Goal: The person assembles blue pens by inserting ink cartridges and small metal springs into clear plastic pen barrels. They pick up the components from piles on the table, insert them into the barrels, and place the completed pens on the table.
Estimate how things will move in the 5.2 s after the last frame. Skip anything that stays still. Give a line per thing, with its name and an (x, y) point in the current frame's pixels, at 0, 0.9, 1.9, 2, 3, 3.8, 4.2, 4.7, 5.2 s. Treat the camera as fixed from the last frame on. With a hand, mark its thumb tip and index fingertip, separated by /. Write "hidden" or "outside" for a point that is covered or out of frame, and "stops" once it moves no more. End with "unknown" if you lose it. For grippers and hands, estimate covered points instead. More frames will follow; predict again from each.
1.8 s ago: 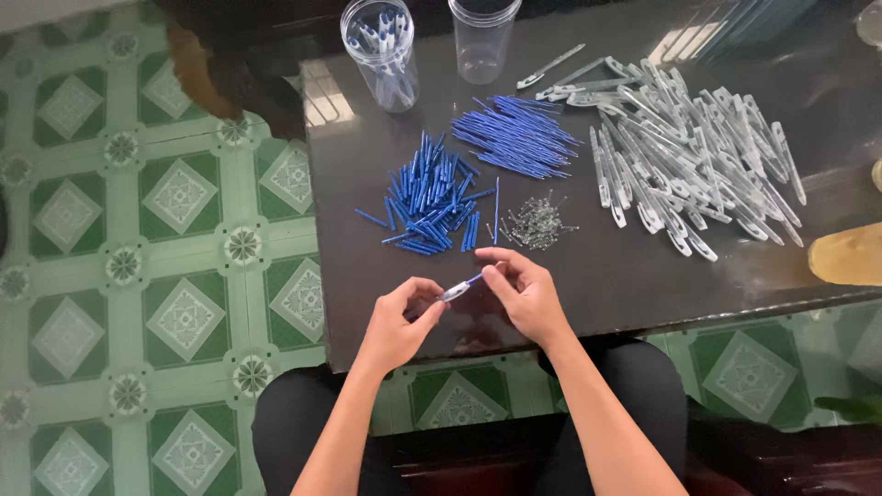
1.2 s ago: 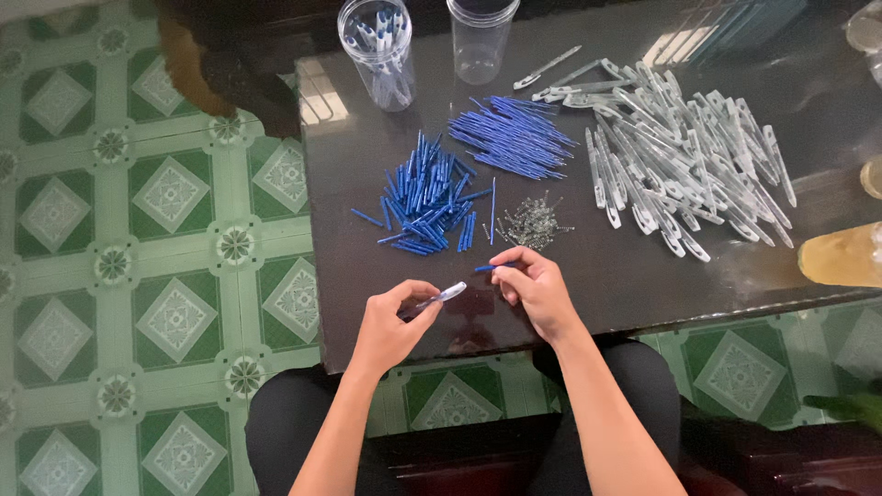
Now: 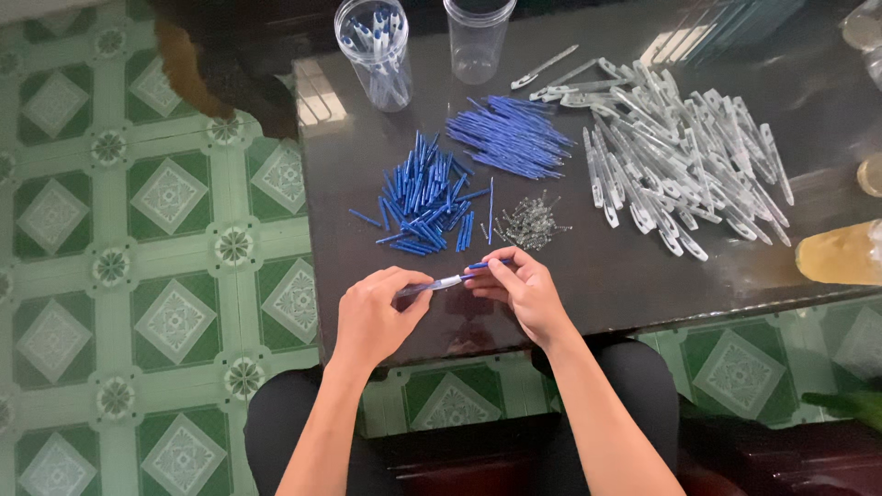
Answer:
left hand: (424, 290)/(430, 283) (418, 283)/(425, 277) (422, 282)/(429, 276) (422, 281)/(429, 275) (425, 286)/(430, 278) (424, 282)/(431, 275) (426, 278)/(429, 273) (424, 280)/(432, 271) (439, 282)/(446, 271)
right hand: (491, 260)/(483, 261) (499, 271)/(499, 258) (494, 270)/(493, 263) (495, 269)/(495, 263) (492, 261)/(490, 259) (492, 262)/(488, 260) (484, 269)/(479, 262) (480, 273)/(477, 264) (458, 296)/(465, 247)

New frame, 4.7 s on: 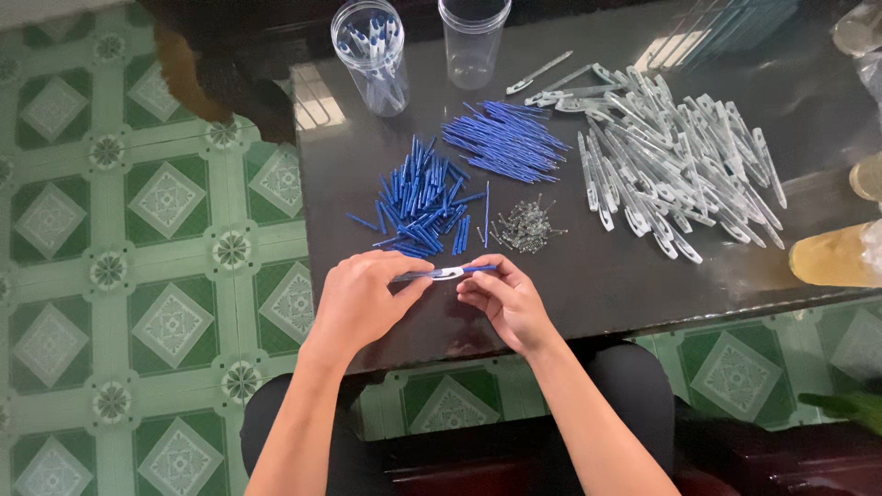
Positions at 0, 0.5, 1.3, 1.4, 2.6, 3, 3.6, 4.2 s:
clear pen barrel with ink cartridge: (425, 276) (436, 281) (431, 277) (427, 275) (340, 161) stops
left hand: (421, 281)/(428, 271) (436, 282)/(443, 272) (419, 273)/(418, 259) (423, 275)/(423, 257) (343, 163)/(337, 163) (336, 185)/(326, 184) (375, 254)/(376, 270) (386, 260)/(385, 277)
right hand: (477, 274)/(474, 265) (455, 296)/(462, 249) (452, 294)/(451, 287) (443, 301)/(437, 294) (441, 298)/(431, 290) (439, 295)/(431, 288) (608, 211)/(618, 209) (597, 218)/(602, 220)

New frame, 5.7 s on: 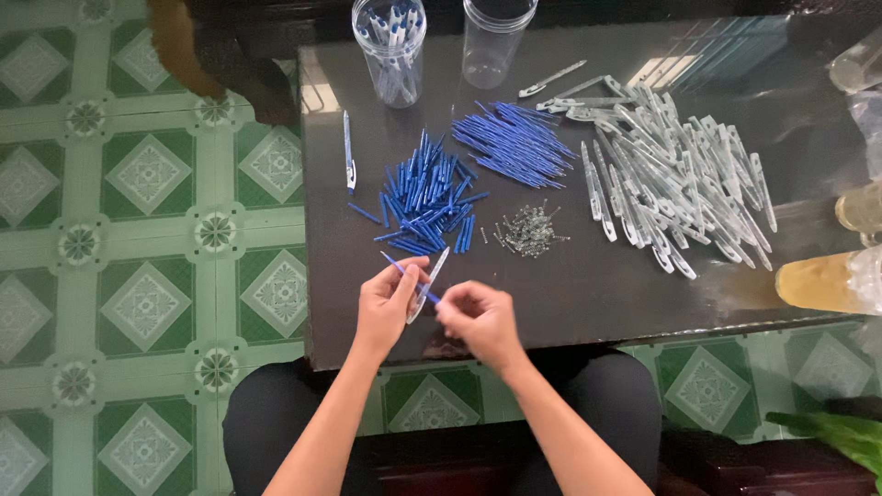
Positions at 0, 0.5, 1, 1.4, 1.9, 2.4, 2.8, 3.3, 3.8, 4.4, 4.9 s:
clear pen barrel: (429, 285) (429, 287) (430, 281) (431, 281) (430, 281) (435, 298) (451, 276) (494, 257) (478, 266) stops
thin blue ink cartridge: (412, 278) (411, 266) (427, 285) (428, 284) (419, 286) (393, 277) (389, 278) (425, 295) (423, 294) (439, 285) (444, 277)
small metal spring: (484, 236) (477, 236) (471, 254) (461, 264) (442, 277) (408, 254) (403, 255) (447, 285) hidden hidden hidden
left hand: (414, 269)/(428, 266) (406, 262)/(434, 258) (438, 288)/(441, 282) (437, 287)/(441, 283) (436, 283)/(442, 277) (400, 267)/(407, 262) (397, 266)/(408, 263) (437, 294)/(440, 291) (435, 295)/(436, 289) (415, 300)/(440, 278) (412, 291)/(435, 272)
right hand: (438, 310)/(441, 306) (480, 242)/(485, 241) (476, 261)/(473, 240) (470, 265)/(469, 257) (448, 281)/(450, 275) (432, 307)/(425, 302) (456, 288)/(445, 286) (488, 260)/(494, 252) (468, 269)/(477, 260) (477, 260)/(485, 256) (473, 262)/(477, 260)

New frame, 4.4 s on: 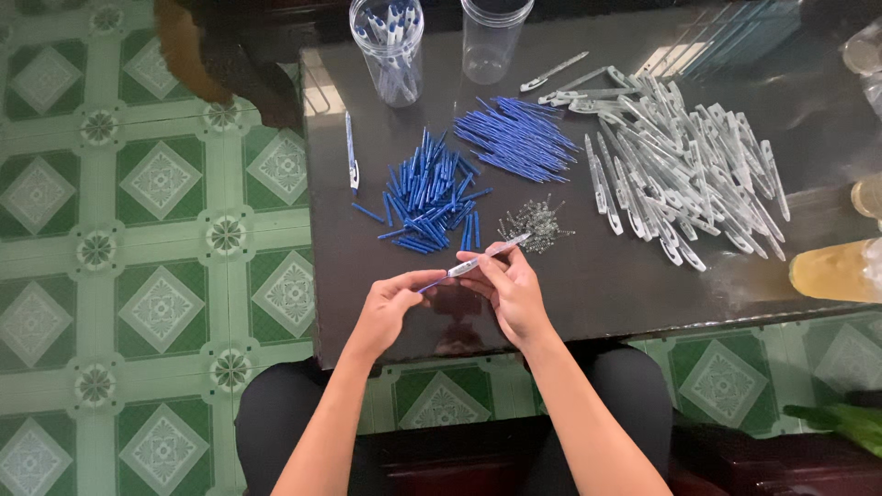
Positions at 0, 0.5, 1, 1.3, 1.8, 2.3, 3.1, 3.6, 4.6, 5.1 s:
clear pen barrel: (489, 255) (487, 256) (470, 269) (457, 270) (399, 273) (403, 294) (401, 295) (404, 289) (391, 279) (392, 278)
thin blue ink cartridge: (444, 281) (448, 273) (467, 271) hidden hidden hidden hidden hidden hidden hidden
short blue pen plunger: (477, 230) (477, 230) (477, 230) (477, 230) (477, 230) (485, 246) (505, 232) (463, 280) (483, 271) (471, 277)
left hand: (420, 296)/(444, 274) (417, 287)/(440, 268) (421, 285)/(430, 275) (428, 281)/(426, 265) (414, 275)/(431, 253) (428, 286)/(436, 272) (428, 285)/(437, 274) (436, 287)/(443, 271) (438, 279)/(438, 279) (443, 278)/(443, 279)
right hand: (481, 255)/(489, 251) (477, 257)/(482, 255) (458, 273)/(461, 267) (446, 290)/(451, 280) (498, 250)/(494, 244) (484, 249)/(485, 251) (512, 247)/(514, 235) (481, 285)/(473, 280) (500, 275)/(492, 271) (489, 278)/(482, 277)

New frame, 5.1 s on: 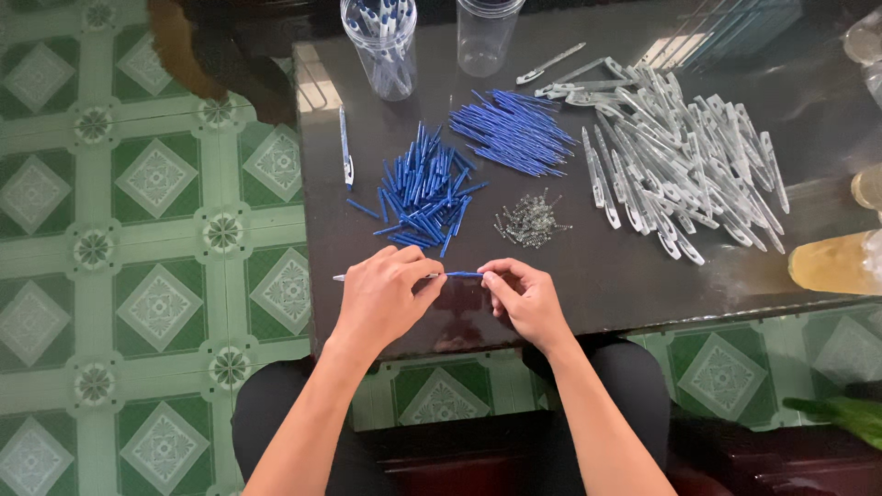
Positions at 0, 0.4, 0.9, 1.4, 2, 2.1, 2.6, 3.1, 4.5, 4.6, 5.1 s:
clear pen barrel: (387, 277) (399, 280) (437, 289) (390, 270) (311, 152) (321, 155) (325, 142) stops
clear pen barrel: hidden hidden hidden hidden hidden hidden hidden hidden (452, 299) (414, 286) (396, 274)
short blue pen plunger: (446, 241) (446, 241) (446, 241) (446, 241) (446, 241) (446, 241) (446, 241) (446, 241) (446, 241) (446, 241) (464, 261)
left hand: (440, 276)/(440, 277) (445, 287)/(447, 276) (460, 283)/(470, 269) (400, 242)/(394, 226) (323, 188)/(318, 185) (324, 196)/(324, 183) (326, 181)/(323, 159) (343, 181)/(341, 182) (456, 314)/(459, 307) (420, 299)/(430, 292) (404, 281)/(408, 274)
right hand: (487, 276)/(480, 274) (482, 280)/(475, 277) (476, 276)/(477, 268) (481, 271)/(473, 260) (475, 275)/(467, 268) (473, 275)/(467, 268) (473, 275)/(466, 268) (478, 272)/(470, 265) (450, 281)/(449, 265) (460, 261)/(451, 249) (455, 285)/(454, 280)

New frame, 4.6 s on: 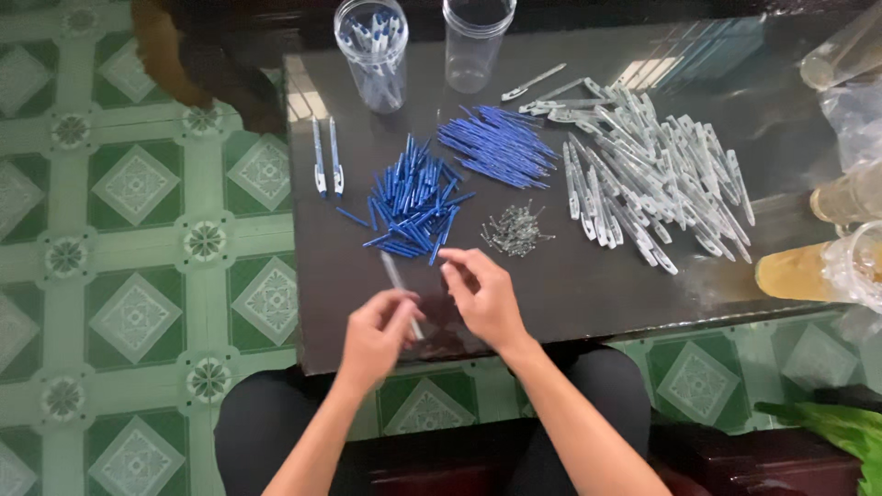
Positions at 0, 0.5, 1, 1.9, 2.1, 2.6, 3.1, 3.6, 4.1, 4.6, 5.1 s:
clear pen barrel: (401, 293) (384, 282) (383, 279) (381, 281) (383, 282) (404, 312) (386, 298) stops
short blue pen plunger: (436, 249) (453, 268) (452, 268) (456, 261) stops
thin blue ink cartridge: hidden hidden hidden (489, 180) (494, 178) (437, 328) (420, 294) (417, 292) (415, 292) (430, 295) (430, 298)
small metal spring: hidden hidden hidden hidden hidden hidden hidden (511, 230) (521, 230) (461, 272) (455, 281)
left hand: (408, 306)/(417, 299) (391, 288)/(395, 282) (389, 287)/(396, 273) (388, 288)/(394, 279) (387, 289)/(394, 281) (425, 328)/(427, 322) (411, 311)/(415, 312) (409, 309)/(414, 309) (407, 308)/(412, 310) (411, 313)/(414, 313) (414, 310)/(415, 310)
right hand: (447, 269)/(438, 256) (442, 292)/(440, 287) (460, 288)/(457, 276) (503, 184)/(510, 189) (504, 184)/(510, 187) (450, 327)/(443, 322) (493, 249)/(496, 239) (514, 238)/(510, 223) (528, 234)/(522, 222) (472, 270)/(464, 267) (466, 275)/(457, 271)

